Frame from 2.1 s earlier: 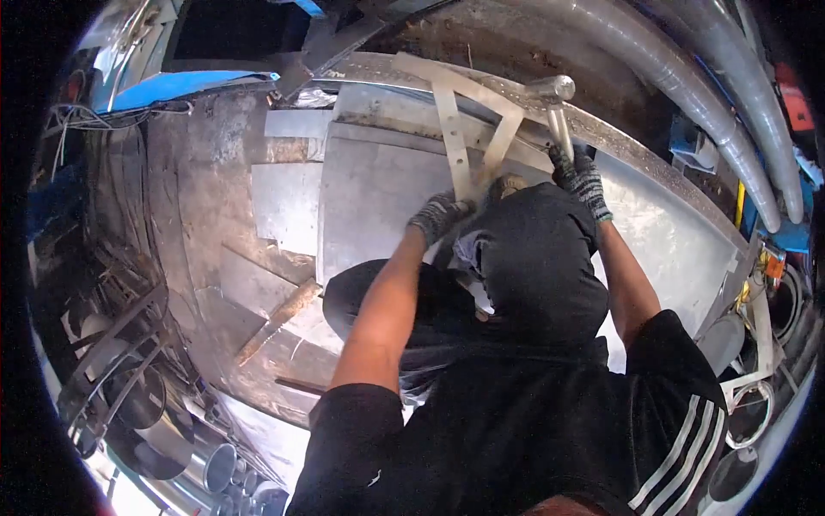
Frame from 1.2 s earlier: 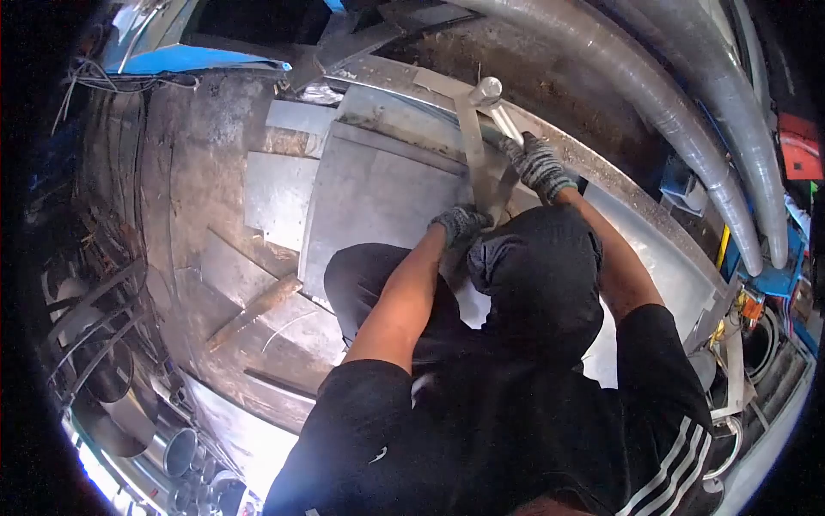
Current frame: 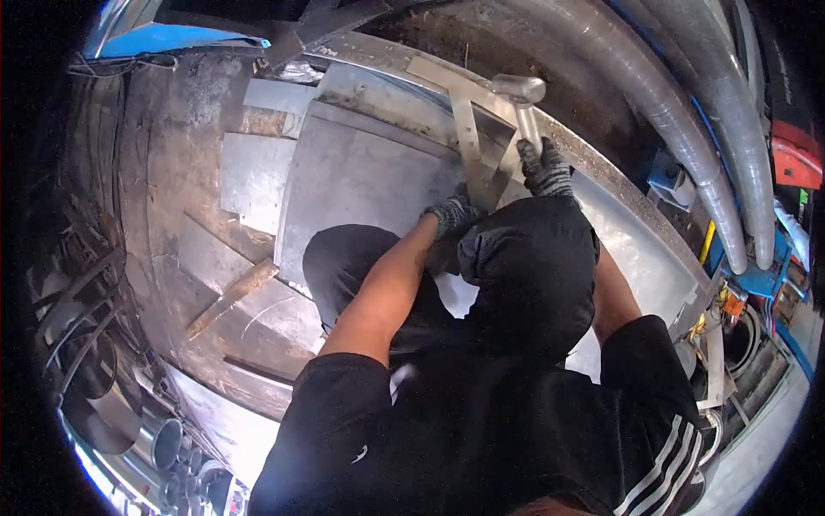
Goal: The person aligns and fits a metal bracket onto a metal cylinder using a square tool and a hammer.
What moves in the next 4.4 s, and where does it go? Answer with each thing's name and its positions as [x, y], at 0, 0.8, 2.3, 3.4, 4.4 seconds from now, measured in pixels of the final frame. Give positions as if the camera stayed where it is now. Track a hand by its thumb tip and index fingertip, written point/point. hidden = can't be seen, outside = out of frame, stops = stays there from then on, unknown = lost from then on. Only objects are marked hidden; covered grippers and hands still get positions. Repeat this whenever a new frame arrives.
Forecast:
steel hammer: [525, 112] [517, 101] [505, 98] [521, 121] [581, 121]
triangular metal square tool: [485, 132] [487, 108] [490, 128] [486, 131] [439, 52]
left hand: [483, 215]/[485, 208] [487, 191]/[486, 188] [488, 215]/[486, 195] [482, 213]/[480, 206] [411, 184]/[420, 189]
right hand: [518, 146]/[527, 151] [515, 139]/[526, 146] [507, 139]/[523, 124] [521, 150]/[533, 151] [584, 138]/[591, 135]

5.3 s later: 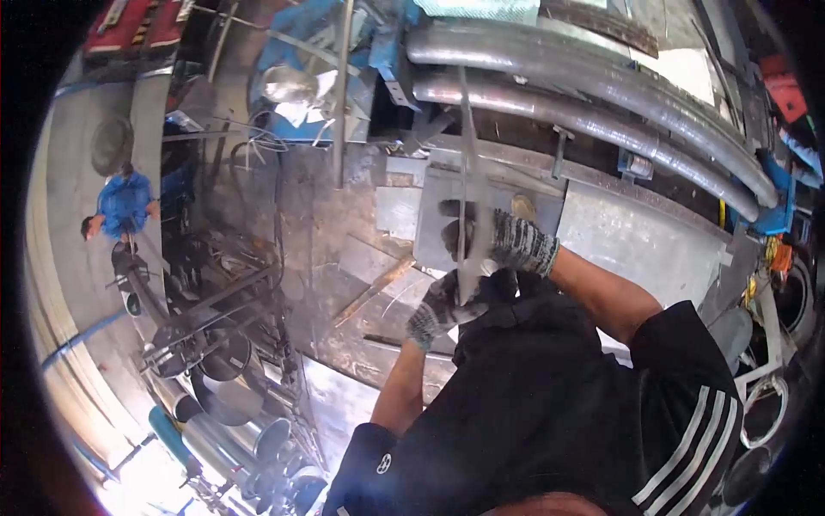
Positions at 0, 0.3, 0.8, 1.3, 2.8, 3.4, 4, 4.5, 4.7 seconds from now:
triangular metal square tool: [469, 193] [461, 197] [442, 249] [432, 272] [156, 228] [114, 265] [135, 210] [153, 208] [157, 211]
left hand: [483, 310]/[475, 281] [513, 310]/[502, 276] [508, 342]/[506, 315] [494, 355]/[493, 327] [193, 299]/[194, 286] [130, 280]/[123, 274] [135, 225]/[133, 216] [160, 236]/[160, 236] [166, 236]/[170, 234]
right hand: [469, 229]/[444, 214] [468, 291]/[445, 236] [457, 337]/[441, 289] [449, 358]/[431, 307] [177, 253]/[183, 240] [124, 257]/[103, 241] [146, 180]/[140, 173] [156, 195]/[155, 182] [161, 197]/[158, 186]

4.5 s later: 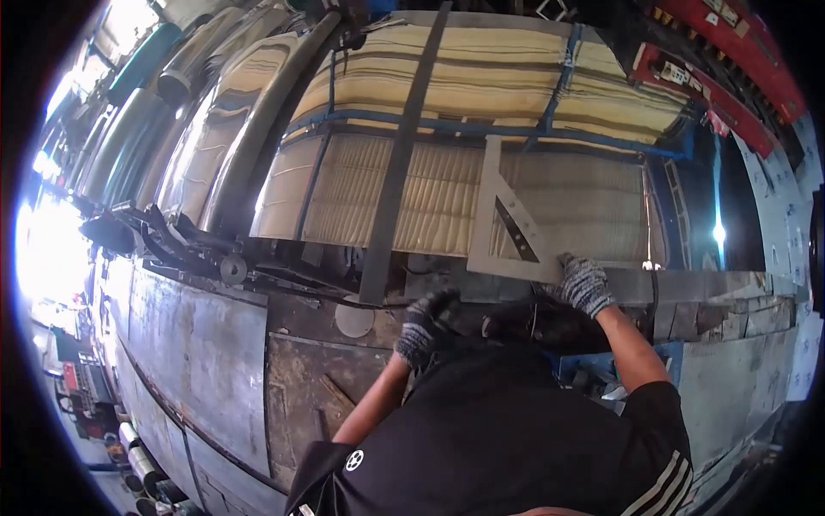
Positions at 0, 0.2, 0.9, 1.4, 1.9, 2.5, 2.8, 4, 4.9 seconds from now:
triangular metal square tool: [508, 232] [497, 230] [490, 233] [489, 243] [488, 236] [470, 222] stops
left hand: [456, 306]/[453, 290] [455, 315]/[454, 306] [469, 273]/[479, 277] [465, 274]/[476, 274] [458, 274]/[466, 273] [447, 262]/[452, 260] [438, 261]/[442, 261] stops
right hand: [545, 288]/[565, 260] [537, 293]/[554, 261] [545, 292]/[547, 257] [559, 287]/[543, 267] [551, 278]/[546, 247] [532, 277]/[531, 249] [526, 276]/[524, 248] [523, 272]/[518, 247] [564, 259]/[559, 237]

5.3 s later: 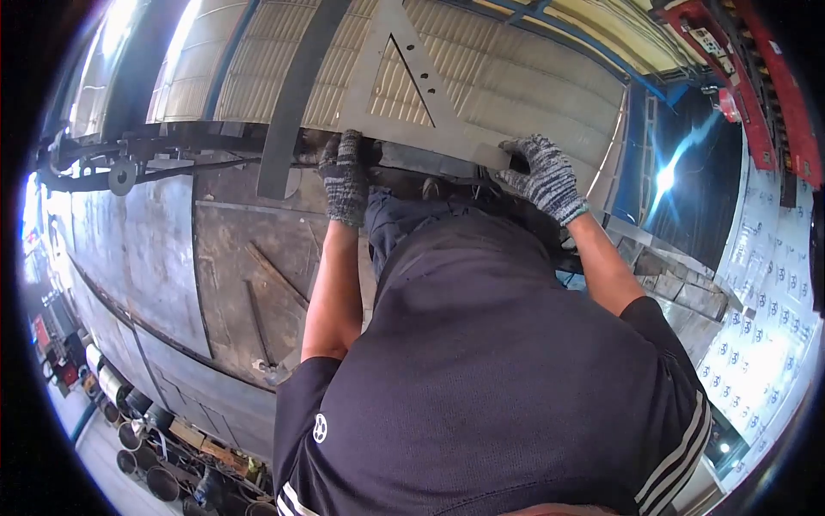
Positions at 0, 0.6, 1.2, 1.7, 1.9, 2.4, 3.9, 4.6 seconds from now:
triangular metal square tool: [400, 84] [393, 90] [397, 86] [398, 85] [400, 86] [398, 83] [376, 80] [376, 80]
left hand: [371, 147]/[361, 141] [377, 133]/[374, 132] [398, 137]/[401, 112] [402, 130]/[406, 118] [399, 129]/[405, 120] [396, 137]/[401, 119] [322, 254]/[325, 252] [275, 313]/[278, 312]
right hand: [507, 173]/[512, 149] [505, 174]/[508, 148] [505, 176]/[506, 149] [503, 177]/[502, 148] [507, 179]/[501, 147] [507, 180]/[501, 146] [494, 130]/[496, 118] [170, 271]/[164, 258]

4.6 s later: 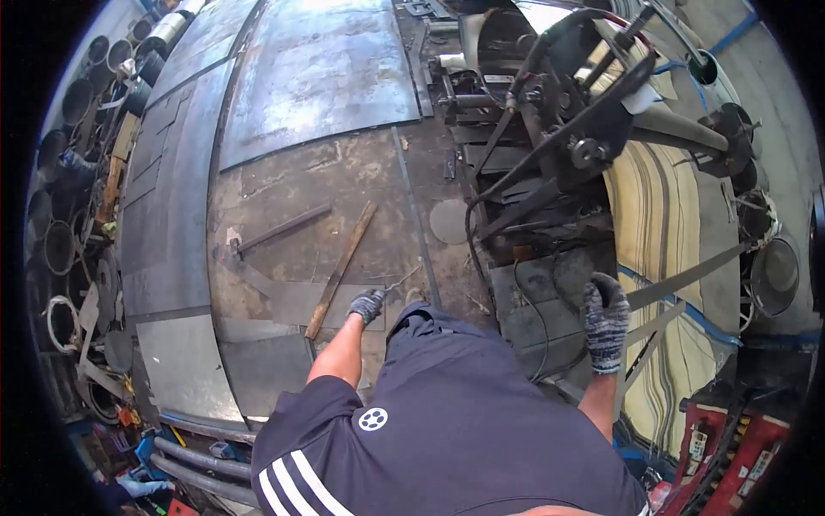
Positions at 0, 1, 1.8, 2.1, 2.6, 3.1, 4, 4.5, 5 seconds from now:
left hand: [387, 296]/[383, 295] [316, 211]/[319, 220] [345, 65]/[348, 65] [346, 35]/[352, 32] [343, 53]/[343, 56] [346, 42]/[346, 48] [332, 52]/[331, 58] [331, 53]/[331, 56] [335, 45]/[333, 51]
right hand: [591, 290]/[595, 280] [426, 127]/[432, 134] [435, 56]/[436, 60] [492, 1]/[506, 4] [515, 21]/[539, 20] [537, 26]/[551, 25] [536, 28]/[555, 26] [535, 27]/[555, 25] [543, 39]/[563, 34]

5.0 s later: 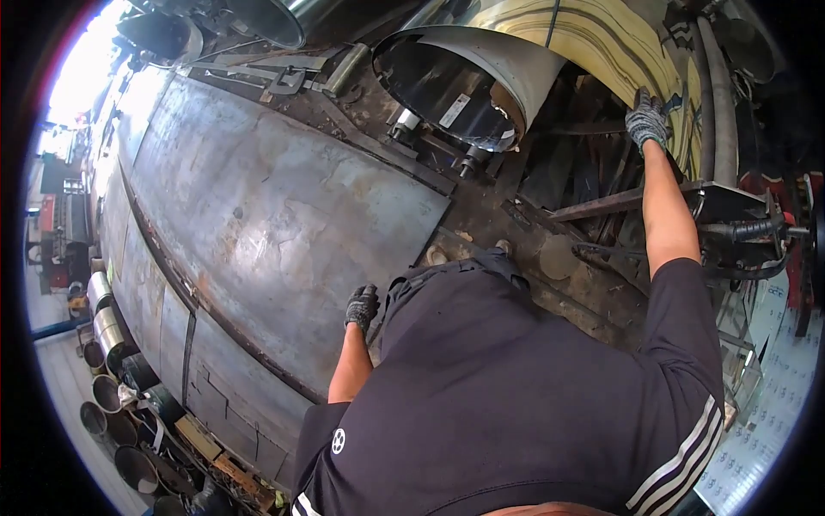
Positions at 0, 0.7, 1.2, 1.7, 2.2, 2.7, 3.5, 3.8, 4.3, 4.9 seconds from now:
left hand: [375, 285]/[375, 287] [374, 293]/[375, 290] [374, 284]/[375, 289] [392, 256]/[393, 254] [469, 95]/[465, 96] [496, 79]/[501, 85] [500, 85]/[504, 87] [497, 82]/[500, 84] [478, 130]/[473, 118] [370, 274]/[373, 284]
right hand: [629, 106]/[643, 86] [639, 111]/[649, 90] [635, 110]/[647, 89] [541, 162]/[554, 154] [515, 129]/[521, 125] [534, 138]/[542, 128] [537, 139]/[542, 140] [522, 137]/[529, 136] [500, 180]/[506, 178] [514, 268]/[518, 267]

